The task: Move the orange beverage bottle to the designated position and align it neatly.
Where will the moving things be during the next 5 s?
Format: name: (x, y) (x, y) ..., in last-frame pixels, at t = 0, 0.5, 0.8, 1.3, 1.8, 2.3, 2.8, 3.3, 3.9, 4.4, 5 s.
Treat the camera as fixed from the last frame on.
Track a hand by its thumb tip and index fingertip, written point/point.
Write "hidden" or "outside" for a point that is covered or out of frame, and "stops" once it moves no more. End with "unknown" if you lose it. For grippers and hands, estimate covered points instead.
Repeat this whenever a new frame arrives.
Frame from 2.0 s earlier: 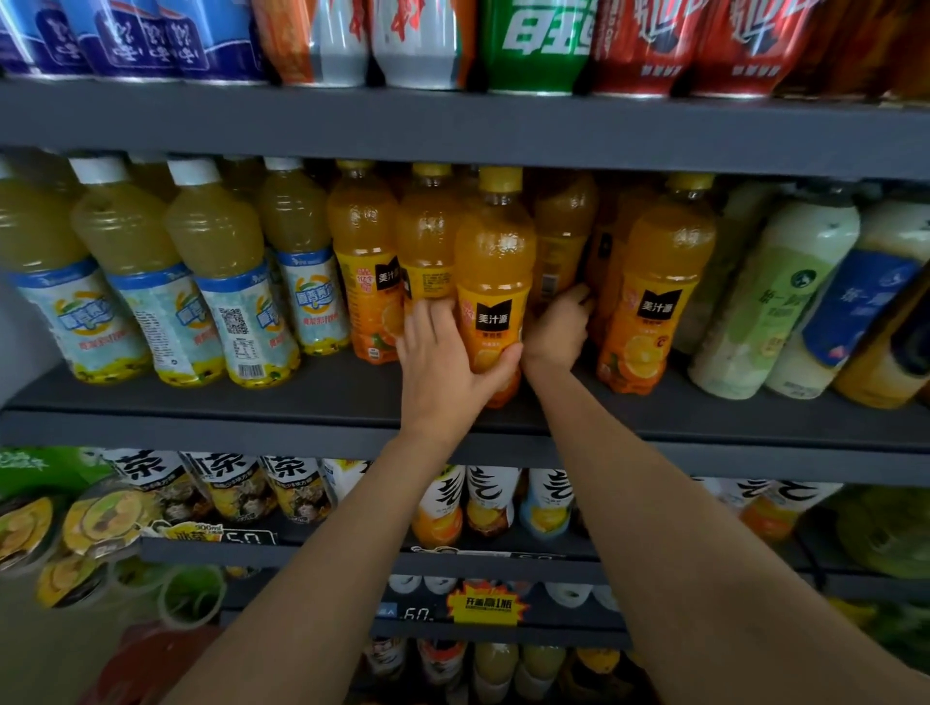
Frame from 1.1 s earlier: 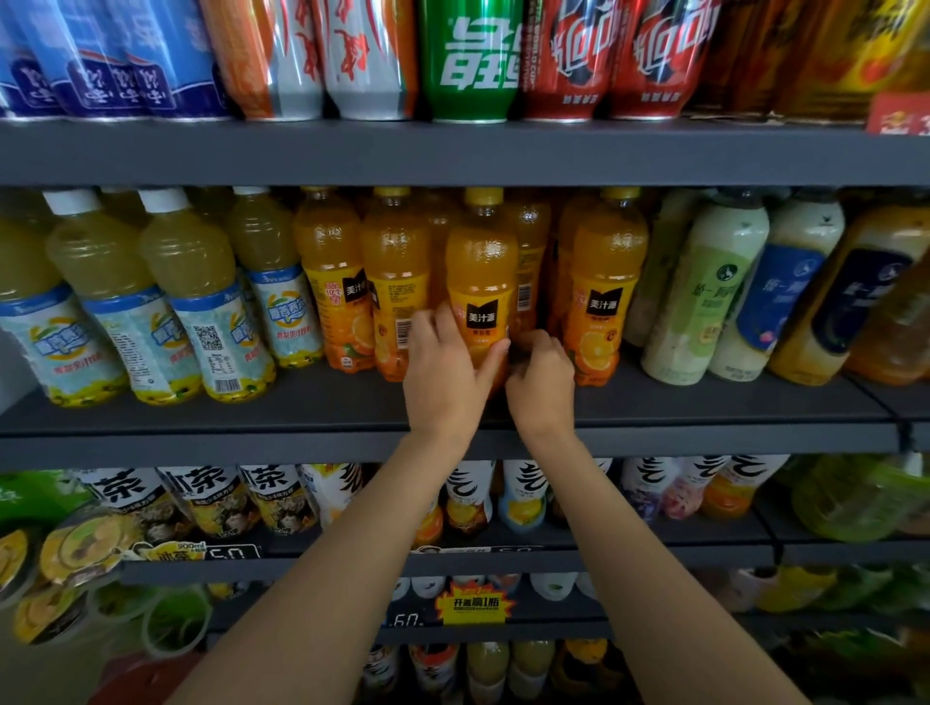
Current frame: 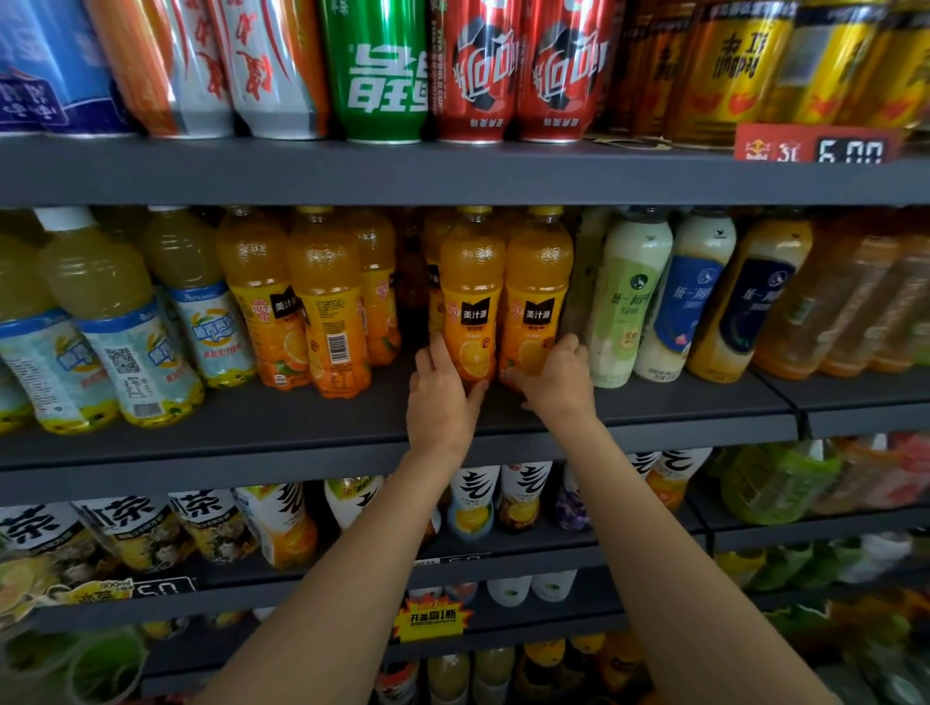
orange juice bottle with yellow cap: (330, 302) (331, 300) (335, 297) (333, 294) (334, 293) (333, 294) (380, 292) (400, 293) stops
orange juice bottle with yellow cap: (375, 286) (375, 286) (377, 277) (377, 273) (388, 275) (390, 275) hidden hidden hidden hidden hidden
left hand: (486, 376)/(438, 322) (358, 369)/(295, 335) (353, 364)/(299, 341) (355, 364)/(304, 347) (354, 364)/(304, 346) (352, 363)/(304, 347) (397, 366)/(352, 346) (421, 366)/(372, 347) (424, 366)/(369, 342) (308, 347)/(244, 317) (283, 362)/(234, 338)
right hand: (507, 368)/(551, 344) (380, 341)/(404, 312) (369, 336)/(391, 309) (364, 343)/(388, 309) (382, 349)/(417, 315) (383, 339)/(427, 324) (417, 362)/(415, 354) (454, 363)/(496, 363) (509, 354)/(554, 345) (320, 350)/(347, 316) (332, 323)/(351, 305)

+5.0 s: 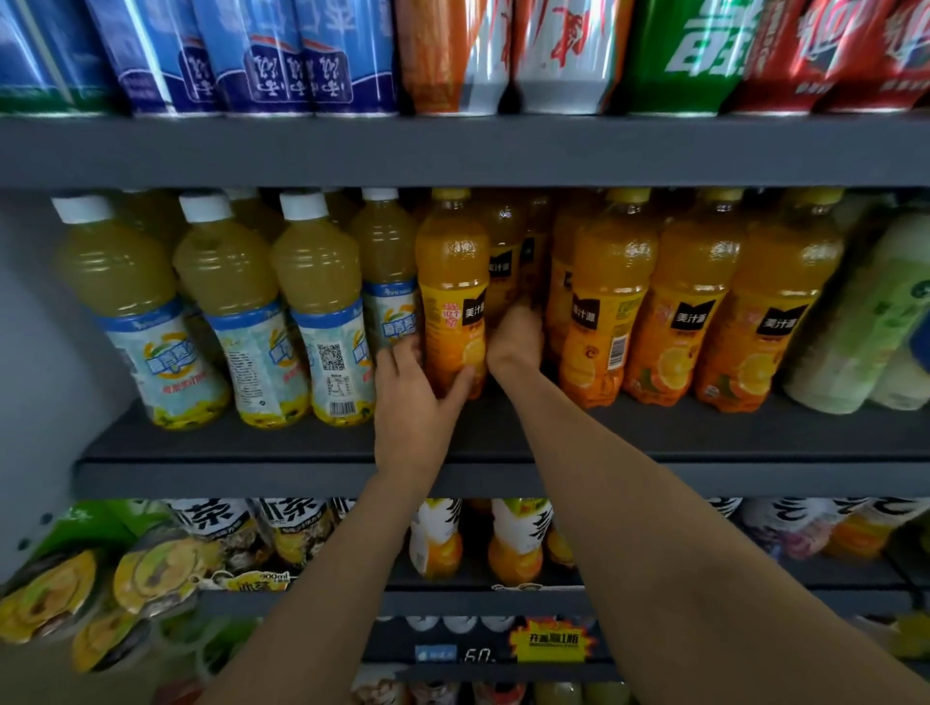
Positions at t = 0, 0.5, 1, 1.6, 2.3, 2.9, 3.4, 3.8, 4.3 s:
orange juice bottle with yellow cap: (453, 294) (451, 296) (461, 299) (537, 299) (536, 298) (544, 297) (544, 297) (544, 297) (537, 293)
orange juice bottle with yellow cap: (501, 265) (520, 277) (509, 271) (509, 271) (509, 271) (509, 271) (509, 271) (509, 271) hidden
orange juice bottle with yellow cap: hidden hidden hidden (445, 281) (445, 281) (442, 270) (453, 268) (453, 275) (461, 262)
left hand: (470, 365)/(416, 337) (472, 368)/(421, 338) (483, 369)/(434, 333) (546, 373)/(494, 324) (550, 387)/(496, 330) (358, 350)/(299, 336) (391, 383)/(383, 345) (454, 347)/(445, 317) (475, 311)/(423, 300)
right hand: (496, 324)/(511, 305) (498, 343)/(534, 330) (520, 370)/(520, 356) (577, 382)/(631, 365) (579, 379)/(635, 368) (419, 328)/(458, 294) (436, 322)/(468, 310) (471, 345)/(462, 331) (522, 380)/(544, 386)

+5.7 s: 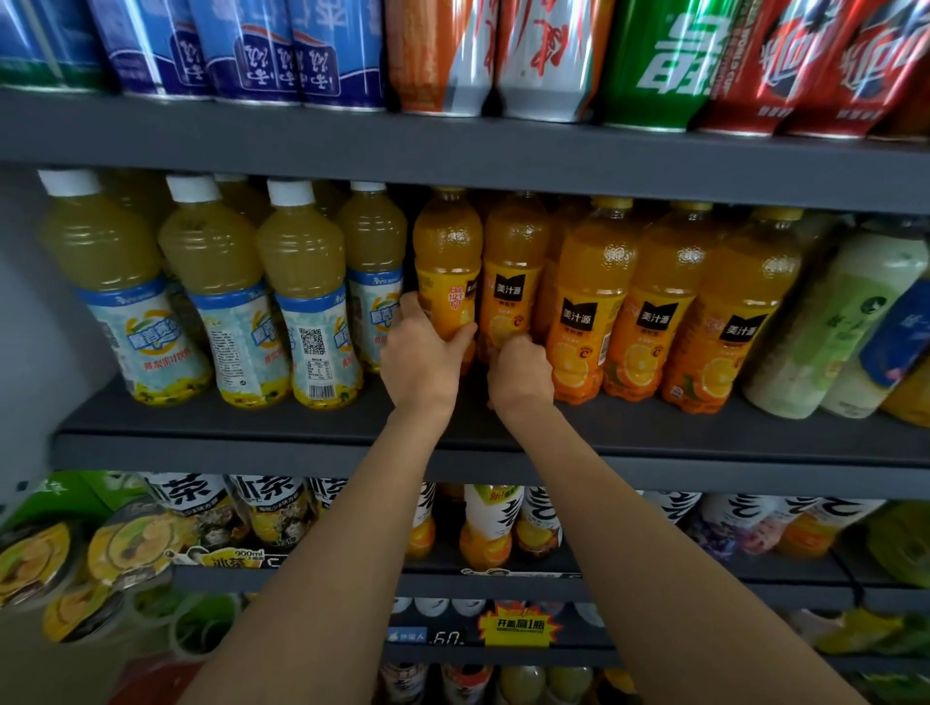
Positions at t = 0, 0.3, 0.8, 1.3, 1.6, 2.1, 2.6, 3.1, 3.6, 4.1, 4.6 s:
orange juice bottle with yellow cap: (448, 273) (455, 292) (509, 305) (507, 301) (509, 299) (518, 298) (517, 294) stops
left hand: (468, 316)/(416, 296) (466, 343)/(445, 303) (516, 357)/(495, 310) (523, 348)/(484, 302) (481, 376)/(468, 326) (526, 371)/(485, 335) (521, 361)/(484, 319) (510, 354)/(478, 318) (473, 297)/(465, 274) (463, 287)/(462, 279) (504, 337)/(501, 310)
right hand: (499, 366)/(510, 353) (501, 366)/(498, 369) (495, 390)/(517, 370) (484, 409)/(512, 364) (480, 396)/(526, 355) (560, 374)/(595, 367) (552, 376)/(605, 355) (555, 373)/(590, 361) (512, 369)/(533, 367) (509, 368)/(533, 367) (573, 360)/(587, 371)

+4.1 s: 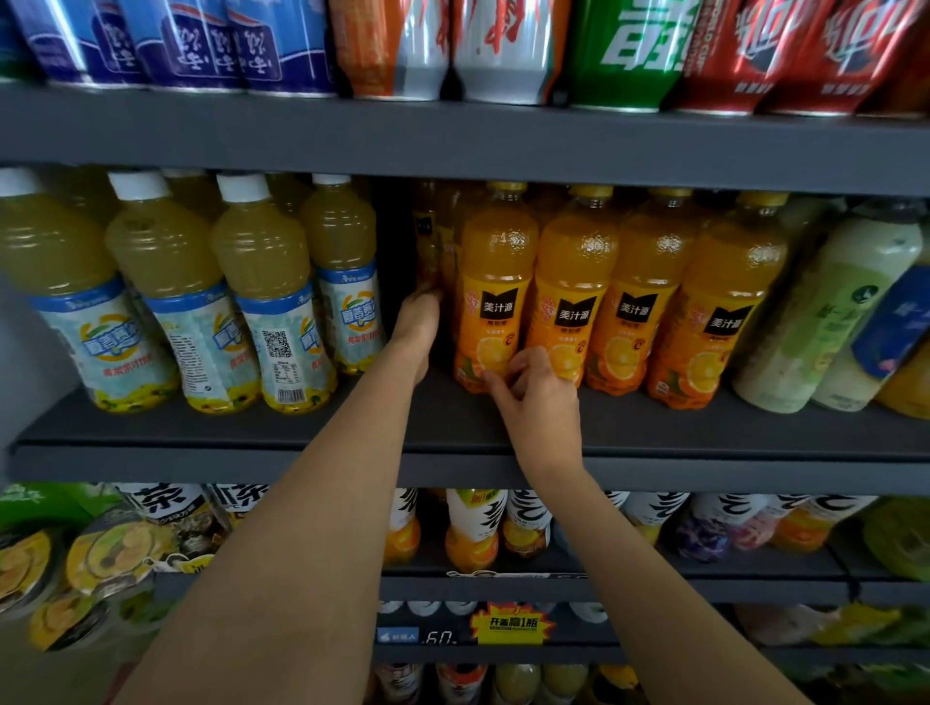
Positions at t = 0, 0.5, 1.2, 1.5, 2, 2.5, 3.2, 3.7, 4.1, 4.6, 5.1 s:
orange juice bottle with yellow cap: (493, 288) (491, 287) (489, 291) (491, 288) (491, 288) (491, 288) (491, 288) (491, 288) (491, 288) (493, 280) (396, 296)
left hand: (441, 283)/(441, 274) (481, 335)/(479, 306) (548, 356)/(516, 320) (581, 360)/(517, 314) (576, 361)/(519, 317) (651, 367)/(585, 325) (514, 350)/(486, 323) (284, 356)/(252, 323) (407, 322)/(397, 282) (507, 352)/(468, 308) (425, 353)/(372, 317)
right hand: (486, 366)/(513, 365) (552, 357)/(568, 368) (651, 337)/(664, 345) (591, 349)/(636, 347) (601, 361)/(654, 355) (658, 380)/(716, 364) (550, 352)/(583, 326) (345, 343)/(395, 326) (442, 325)/(459, 327) (488, 367)/(511, 355) (450, 325)/(490, 326)

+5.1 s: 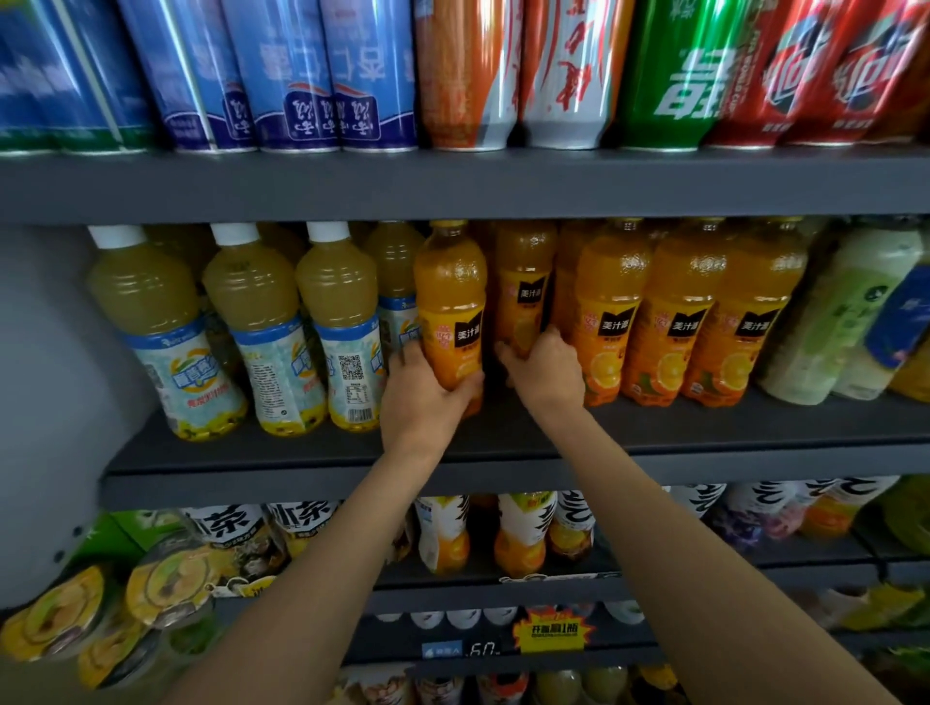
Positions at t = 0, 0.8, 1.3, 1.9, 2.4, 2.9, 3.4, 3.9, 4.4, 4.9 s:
orange juice bottle with yellow cap: (523, 291) (508, 301) (519, 321) (464, 269) (464, 269) (464, 269) (464, 269) (464, 280) (527, 289) (527, 288)
orange juice bottle with yellow cap: (452, 317) (441, 317) (446, 323) (436, 349) (438, 344) (436, 344) (434, 345) (436, 344) (455, 331) (476, 321)
left hand: (480, 368)/(424, 338) (464, 375)/(420, 340) (463, 379)/(432, 342) (480, 372)/(426, 341) (473, 374)/(424, 327) (473, 371)/(426, 327) (474, 374)/(425, 328) (466, 371)/(421, 335) (483, 353)/(438, 325) (506, 341)/(456, 317)
right hand: (497, 341)/(531, 340) (486, 362)/(538, 342) (482, 383)/(532, 367) (487, 372)/(485, 350) (498, 310)/(509, 302) (499, 323)/(530, 323) (510, 334)/(529, 327) (449, 382)/(446, 347) (516, 345)/(537, 320) (528, 366)/(534, 323)

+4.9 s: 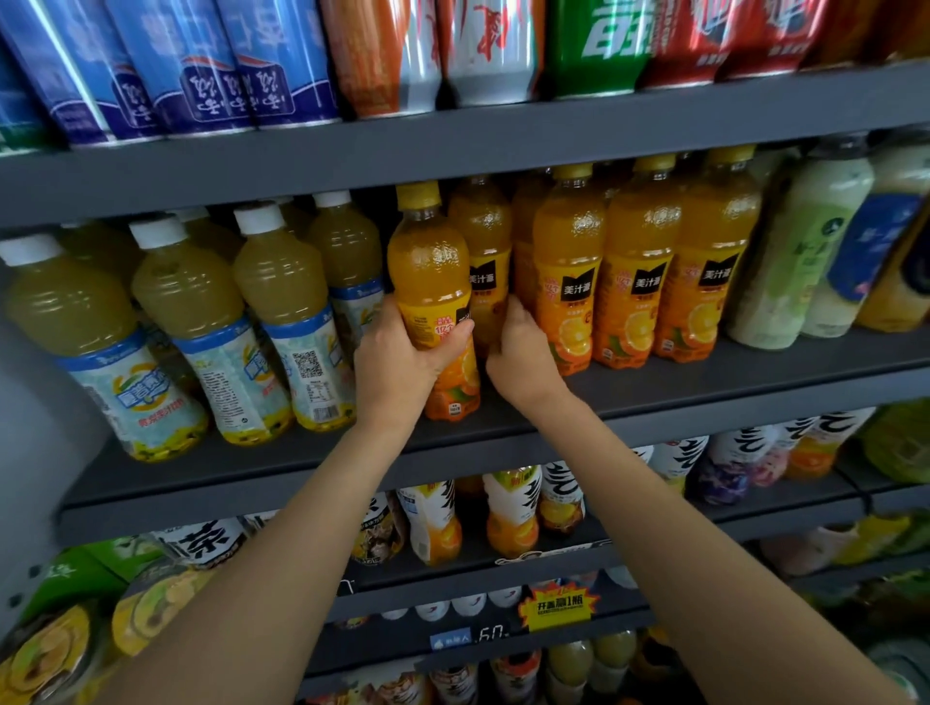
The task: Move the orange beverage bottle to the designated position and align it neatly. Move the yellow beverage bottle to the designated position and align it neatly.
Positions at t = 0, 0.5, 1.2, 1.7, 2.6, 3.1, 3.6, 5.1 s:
orange juice bottle with yellow cap: (484, 262) (475, 259) (464, 254) stops
orange juice bottle with yellow cap: (433, 301) (489, 287) (507, 281) (503, 282) (505, 274) stops
yellow drink bottle with white cap: (295, 318) (295, 318) (295, 318) (295, 318) (295, 318) (295, 318) (293, 311) (263, 308)
yellow drink bottle with white cap: (353, 282) (353, 282) (353, 282) (353, 282) (353, 282) (353, 282) (357, 280) (339, 297)
left hand: (467, 318)/(415, 300) (520, 302)/(468, 285) (528, 373)/(470, 333) (513, 370)/(479, 320) (431, 342)/(400, 308) (392, 333)/(374, 296) (335, 351)/(256, 324) (381, 320)/(298, 295)
right hand: (496, 343)/(498, 298) (546, 351)/(603, 331) (547, 353)/(603, 340) (546, 354)/(603, 342) (524, 364)/(541, 377) (409, 318)/(429, 294) (349, 342)/(378, 316) (422, 258)/(436, 219)

